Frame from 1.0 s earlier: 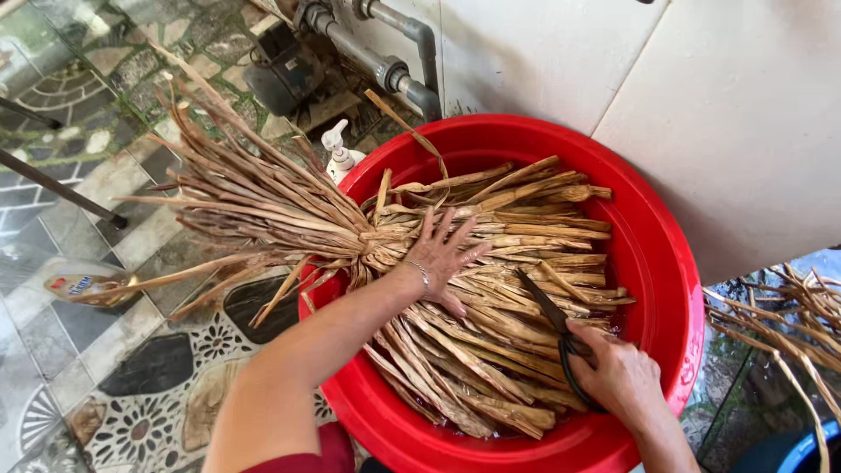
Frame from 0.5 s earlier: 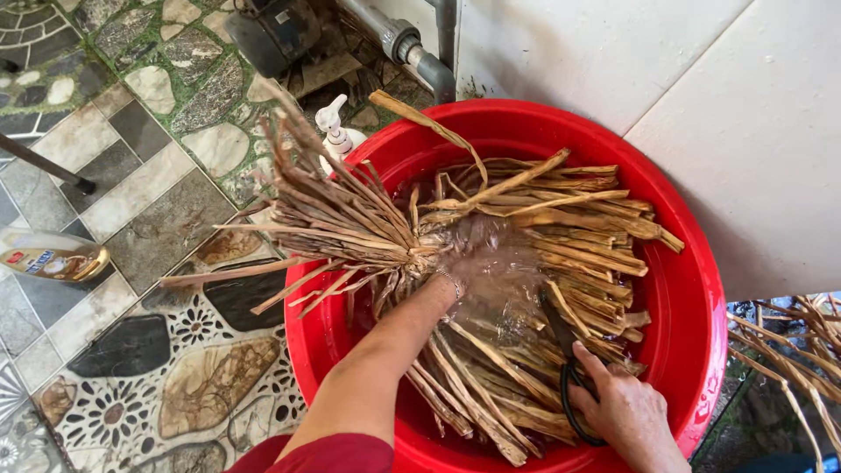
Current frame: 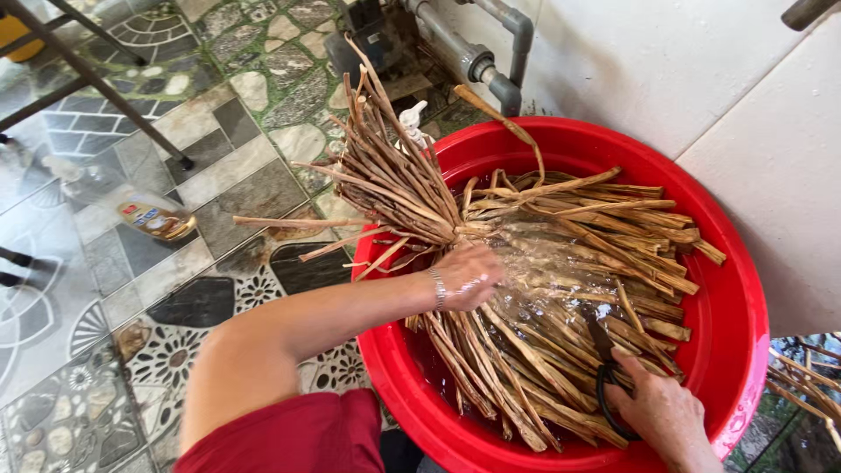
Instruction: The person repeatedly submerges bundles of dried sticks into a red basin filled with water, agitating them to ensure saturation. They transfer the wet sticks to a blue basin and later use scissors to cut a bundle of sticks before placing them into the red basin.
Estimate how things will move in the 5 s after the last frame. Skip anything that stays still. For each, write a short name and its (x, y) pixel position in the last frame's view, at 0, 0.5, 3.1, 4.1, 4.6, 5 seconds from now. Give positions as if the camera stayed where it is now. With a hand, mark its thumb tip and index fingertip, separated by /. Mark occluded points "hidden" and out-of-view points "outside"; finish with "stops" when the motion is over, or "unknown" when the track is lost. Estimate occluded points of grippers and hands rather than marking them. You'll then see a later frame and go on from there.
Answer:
tied bundle of dried sticks: (480, 236) (475, 232) outside (399, 27) stops
black scissors: (607, 357) (629, 332) (672, 321) (674, 330) (628, 343) (595, 352)
left hand: (489, 292)/(497, 291) (464, 235)/(422, 232) outside (485, 298)/(492, 283) (519, 339)/(516, 328) (507, 338)/(507, 335)
right hand: (606, 389)/(616, 349) (628, 366)/(646, 325) (657, 335)/(690, 320) (647, 354)/(680, 313) unknown

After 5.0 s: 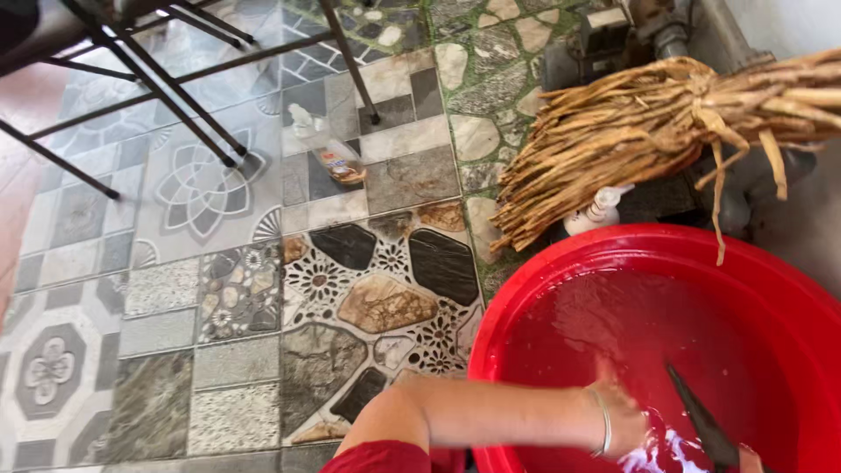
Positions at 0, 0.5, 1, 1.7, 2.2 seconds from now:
red plastic basin: (657, 368) (657, 368) (666, 394) (646, 410) (580, 432)
left hand: (623, 452)/(622, 448) (487, 399)/(484, 397) (504, 392)/(485, 385) (484, 413)/(476, 409) (426, 395)/(412, 392)

